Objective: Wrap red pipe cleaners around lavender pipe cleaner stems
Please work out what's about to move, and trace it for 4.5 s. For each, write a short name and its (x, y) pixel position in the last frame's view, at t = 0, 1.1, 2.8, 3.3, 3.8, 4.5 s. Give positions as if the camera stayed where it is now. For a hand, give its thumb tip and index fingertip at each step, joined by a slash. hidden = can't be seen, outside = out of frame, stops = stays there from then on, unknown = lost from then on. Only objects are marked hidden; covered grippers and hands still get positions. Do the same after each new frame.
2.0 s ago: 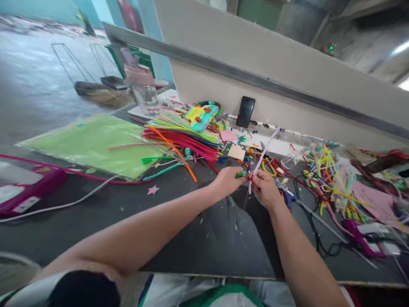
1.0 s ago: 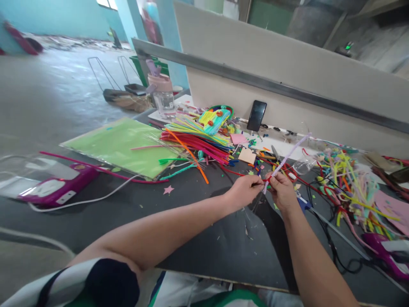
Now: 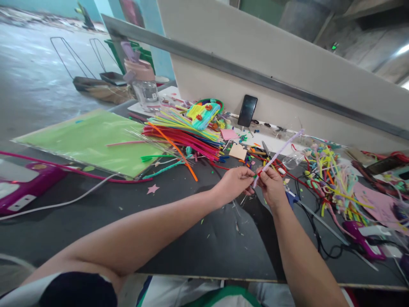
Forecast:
red pipe cleaner: (225, 169) (228, 168) (232, 171) stops
short green pipe cleaner: hidden (236, 207) (204, 173) stops
left hand: (256, 180)/(258, 179) (256, 179)/(253, 178) (220, 144)/(223, 146) (214, 138)/(215, 134) (229, 145)/(230, 146) (227, 158)/(226, 167)
right hand: (260, 173)/(259, 171) (259, 173)/(258, 173) (255, 175)/(253, 174) (254, 175)/(251, 176) (254, 175)/(252, 176) (256, 173)/(254, 173)

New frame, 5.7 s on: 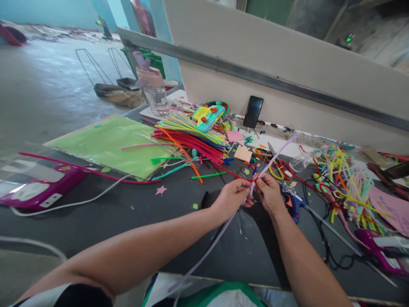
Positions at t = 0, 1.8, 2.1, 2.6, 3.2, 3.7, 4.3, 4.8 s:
lavender stem with knotted tip and wires: (273, 159) (271, 144) (267, 143) (267, 147) (269, 144) (257, 138) (259, 140) (248, 143)
red pipe cleaner: (233, 174) (231, 168) (231, 168) (232, 170) (245, 178) (250, 178) (253, 177) (251, 247)
long lavender pipe cleaner: (213, 245) (217, 243) (217, 244) (223, 248) (232, 246) (236, 242) (240, 242) (258, 247)
left hand: (252, 190)/(253, 188) (250, 184)/(249, 186) (250, 185)/(250, 187) (254, 189)/(251, 191) (247, 182)/(253, 179) (245, 184)/(247, 188) (250, 184)/(251, 190) (251, 190)/(250, 188)
right hand: (257, 179)/(255, 180) (250, 183)/(249, 181) (250, 183)/(250, 182) (254, 179)/(255, 182) (254, 184)/(252, 184) (250, 183)/(249, 184) (253, 181)/(252, 183) (252, 192)/(251, 192)

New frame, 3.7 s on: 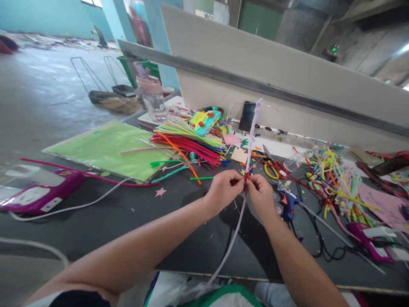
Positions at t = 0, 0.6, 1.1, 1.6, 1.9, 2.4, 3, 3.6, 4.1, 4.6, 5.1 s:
lavender stem with knotted tip and wires: (251, 139) (253, 140) (243, 144) (235, 144) (229, 144) (231, 147) (238, 145) (249, 132) (260, 121) (272, 130) (284, 130)
red pipe cleaner: (246, 177) (248, 176) (248, 238) (284, 204) (276, 203) (285, 204) (267, 188) (254, 182) (273, 157) (251, 176) (273, 165)
long lavender pipe cleaner: (235, 236) (238, 236) (254, 238) (252, 236) (250, 236) (251, 237) (254, 241) (251, 224) (251, 207) (257, 213) (260, 216)
left hand: (242, 182)/(244, 186) (246, 181)/(247, 187) (247, 186)/(246, 185) (241, 183)/(242, 185) (240, 182)/(242, 183) (244, 180)/(241, 184) (247, 187)/(244, 189) (255, 158)/(256, 161) (267, 151)/(260, 153) (277, 164)/(270, 167) (273, 167)/(271, 169)
right hand: (246, 181)/(245, 183) (248, 179)/(248, 181) (248, 189)/(247, 189) (242, 185)/(244, 188) (242, 183)/(243, 185) (245, 183)/(244, 185) (245, 192)/(242, 193) (251, 181)/(244, 192) (288, 168)/(285, 166) (274, 169)/(267, 171) (272, 171)/(271, 174)

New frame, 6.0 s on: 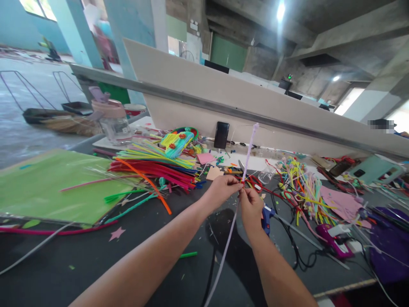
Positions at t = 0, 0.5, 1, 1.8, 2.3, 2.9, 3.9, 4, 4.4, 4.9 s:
lavender stem with knotted tip and wires: (249, 154) (251, 162) (254, 167) (255, 167) (266, 167) (266, 170) (273, 168) (274, 169) (275, 169) (272, 168)
red pipe cleaner: (243, 187) (243, 187) (242, 191) (209, 214) (245, 189) (241, 216) (249, 198) stops
long lavender pipe cleaner: (226, 247) (221, 254) (219, 257) (216, 253) (226, 245) (231, 259) (237, 259) (236, 256) (237, 254) (236, 258)
left hand: (242, 185)/(239, 189) (242, 189)/(238, 193) (242, 196)/(238, 200) (239, 193)/(238, 195) (242, 193)/(249, 192) (247, 207)/(253, 207) (245, 214)/(257, 213) stops
right hand: (242, 190)/(239, 195) (247, 187)/(244, 183) (244, 187)/(244, 192) (245, 187)/(244, 192) (254, 183)/(252, 187) (257, 182)/(255, 189) (264, 180)/(262, 186) (264, 180)/(263, 186) (267, 180)/(266, 185) (262, 181)/(261, 186)

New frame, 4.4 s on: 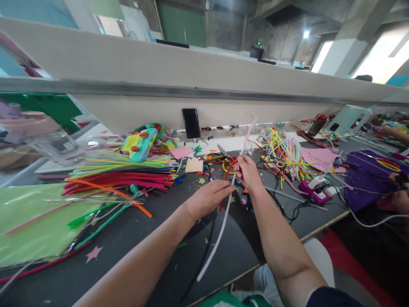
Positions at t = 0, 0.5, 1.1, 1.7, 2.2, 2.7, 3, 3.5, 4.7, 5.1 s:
lavender stem with knotted tip and wires: (245, 142) (241, 142) (232, 146) (226, 147) (222, 145) (218, 146) (216, 148) (216, 150) (212, 146) (216, 144)
red pipe cleaner: (226, 177) (225, 177) (218, 179) (208, 200) (205, 182) (207, 182) (208, 181) (191, 193) (187, 193) (191, 191)
long lavender pipe cleaner: (220, 232) (221, 235) (213, 228) (198, 238) (215, 239) (220, 241) (222, 239) (221, 240) (218, 238) (217, 239)
left hand: (224, 194)/(234, 189) (224, 195)/(234, 191) (215, 190)/(222, 181) (217, 180)/(217, 184) (218, 183)/(221, 186) (221, 186)/(222, 188) (219, 184)/(221, 187) (221, 185)/(221, 188) (217, 184)/(216, 187) (219, 186)/(222, 187)
right hand: (239, 155)/(240, 161) (235, 158)/(236, 164) (228, 163)/(229, 169) (217, 169)/(220, 174) (217, 170)/(219, 175) (216, 171)/(218, 176) (215, 172)/(218, 176) (215, 173)/(219, 177) (213, 179)/(216, 180) (216, 173)/(218, 179)

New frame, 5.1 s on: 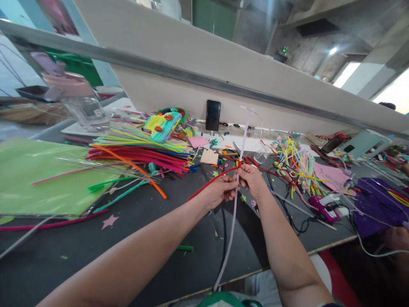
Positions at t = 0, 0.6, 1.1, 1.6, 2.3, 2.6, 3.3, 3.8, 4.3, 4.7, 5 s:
lavender stem with knotted tip and wires: (243, 141) (247, 145) (253, 144) (251, 142) (247, 138) (248, 138) (247, 136) (245, 137) (246, 139) stops
red pipe cleaner: (211, 182) (216, 179) (221, 171) (219, 175) stops
long lavender pipe cleaner: (231, 234) (232, 232) (226, 225) (238, 236) (246, 234) (233, 196) (239, 164) (241, 160) (239, 164) stops
left hand: (240, 183)/(240, 184) (242, 188)/(239, 189) (239, 185)/(237, 187) (235, 195)/(242, 192) (240, 198)/(243, 196) (238, 194)/(243, 194) (237, 187)/(235, 192) (234, 188)/(235, 194) (236, 189)/(233, 194) (240, 188)/(237, 192) (240, 190)/(237, 193)
right hand: (238, 170)/(238, 175) (240, 168)/(241, 171) (243, 165)/(244, 168) (243, 166)/(244, 168) (242, 166)/(244, 169) (243, 166)/(245, 169) (242, 166)/(243, 169) stops

